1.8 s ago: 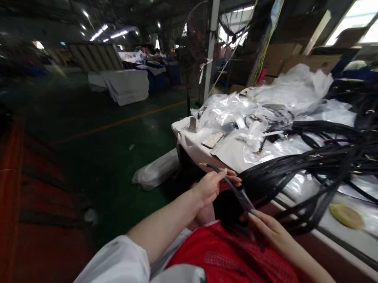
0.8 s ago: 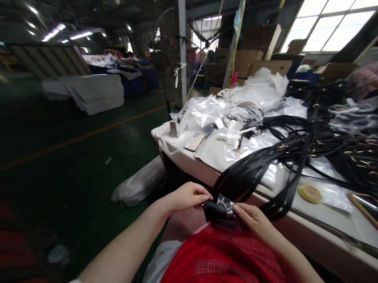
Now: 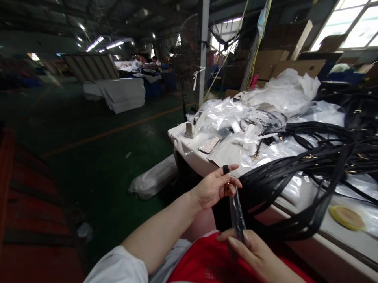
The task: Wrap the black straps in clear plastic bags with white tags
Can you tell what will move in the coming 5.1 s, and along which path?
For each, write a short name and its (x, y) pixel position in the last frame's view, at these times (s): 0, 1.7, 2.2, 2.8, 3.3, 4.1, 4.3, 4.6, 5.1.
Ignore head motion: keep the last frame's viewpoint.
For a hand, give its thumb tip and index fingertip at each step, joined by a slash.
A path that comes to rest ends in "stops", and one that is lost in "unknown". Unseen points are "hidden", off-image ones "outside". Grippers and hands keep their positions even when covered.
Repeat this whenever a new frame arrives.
black strap in clear sleeve: (237, 212) (227, 195) (240, 208) (255, 219) (226, 193) (227, 179) (230, 183) (238, 188) (241, 219)
left hand: (235, 177)/(240, 169) (232, 181)/(237, 172) (236, 181)/(254, 217) (243, 197)/(250, 231) (224, 167)/(235, 167) (210, 156)/(225, 178) (215, 156)/(232, 166) (243, 196)/(241, 190) (244, 211)/(239, 232)
right hand: (230, 240)/(220, 243) (260, 230)/(240, 227) (233, 222)/(225, 221) (267, 213)/(255, 204) (229, 243)/(219, 245) (248, 209)/(242, 198) unknown

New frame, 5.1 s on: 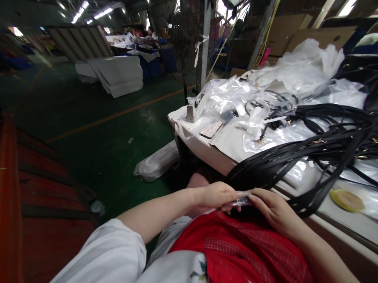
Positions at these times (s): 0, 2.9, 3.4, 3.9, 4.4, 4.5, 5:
black strap in clear sleeve: (241, 200) hidden hidden hidden (233, 229) stops
white serrated tag: hidden (243, 121) (245, 122) (275, 124) (288, 159) (290, 159) (254, 183)
white serrated tag: hidden hidden (245, 122) (275, 124) (288, 159) (290, 159) (255, 184)
right hand: (247, 198)/(244, 205) (244, 123)/(241, 121) (249, 120)/(248, 122) (294, 123)/(297, 125) (299, 169)/(300, 167) (293, 166)/(296, 162) (264, 190)/(259, 192)

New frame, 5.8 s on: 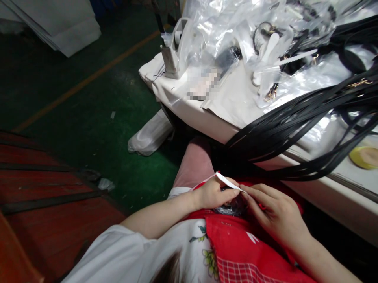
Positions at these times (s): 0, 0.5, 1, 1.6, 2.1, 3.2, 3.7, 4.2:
black strap in clear sleeve: (230, 207) (231, 207) (230, 207) (228, 205) (229, 205) (225, 208) (235, 161) (227, 189)
white serrated tag: (235, 186) (235, 186) (236, 185) (245, 194) (246, 195) (248, 192) (283, 184) (335, 172)
white serrated tag: (235, 186) (235, 186) (235, 185) (241, 190) (243, 192) (236, 191) (250, 142) (248, 105)
left hand: (239, 193)/(236, 199) (238, 193)/(238, 198) (238, 194)/(240, 199) (230, 184)/(229, 196) (234, 185)/(230, 197) (242, 203)/(240, 195) (259, 129)/(248, 145) (239, 163)/(238, 169)
right hand: (247, 196)/(239, 189) (246, 197)/(238, 189) (246, 197)/(238, 190) (270, 204)/(252, 195) (271, 212)/(253, 199) (238, 193)/(233, 196) unknown

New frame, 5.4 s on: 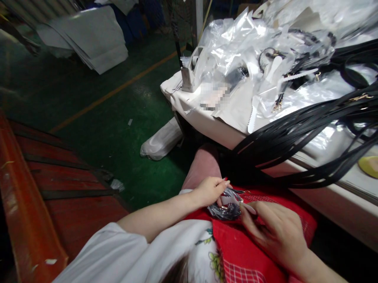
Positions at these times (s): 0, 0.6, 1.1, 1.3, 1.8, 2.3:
black strap in clear sleeve: (225, 206) (232, 217) (232, 216) (230, 214) (232, 216) (233, 216)
white serrated tag: (235, 202) (241, 201) (238, 197) (239, 195) stops
left hand: (230, 183)/(233, 190) (247, 200)/(242, 203) (241, 199)/(237, 202) (239, 197)/(234, 203) (242, 194)/(238, 202) (245, 192)/(237, 201)
right hand: (242, 208)/(250, 222) (244, 189)/(247, 199) (236, 193)/(236, 197) (246, 187)/(247, 197) (248, 188)/(242, 191) (250, 191)/(243, 192)

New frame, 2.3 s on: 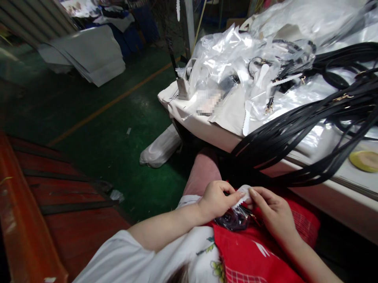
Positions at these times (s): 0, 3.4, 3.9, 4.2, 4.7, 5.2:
long clear plastic sleeve: hidden hidden (266, 100) (250, 85) (259, 129) (228, 119)
right hand: (249, 192)/(243, 193) (347, 123)/(349, 128) (261, 101)/(264, 97) (253, 91)/(250, 103) (268, 139)/(263, 144) (229, 148)/(231, 149)

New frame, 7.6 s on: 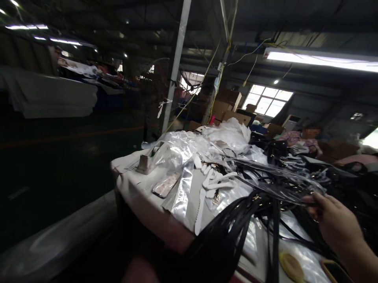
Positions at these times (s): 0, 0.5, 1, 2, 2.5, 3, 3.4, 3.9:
black strap in clear sleeve: (283, 185) (247, 271) (223, 270) (228, 251) (229, 245) (236, 252) (236, 246) (242, 252)

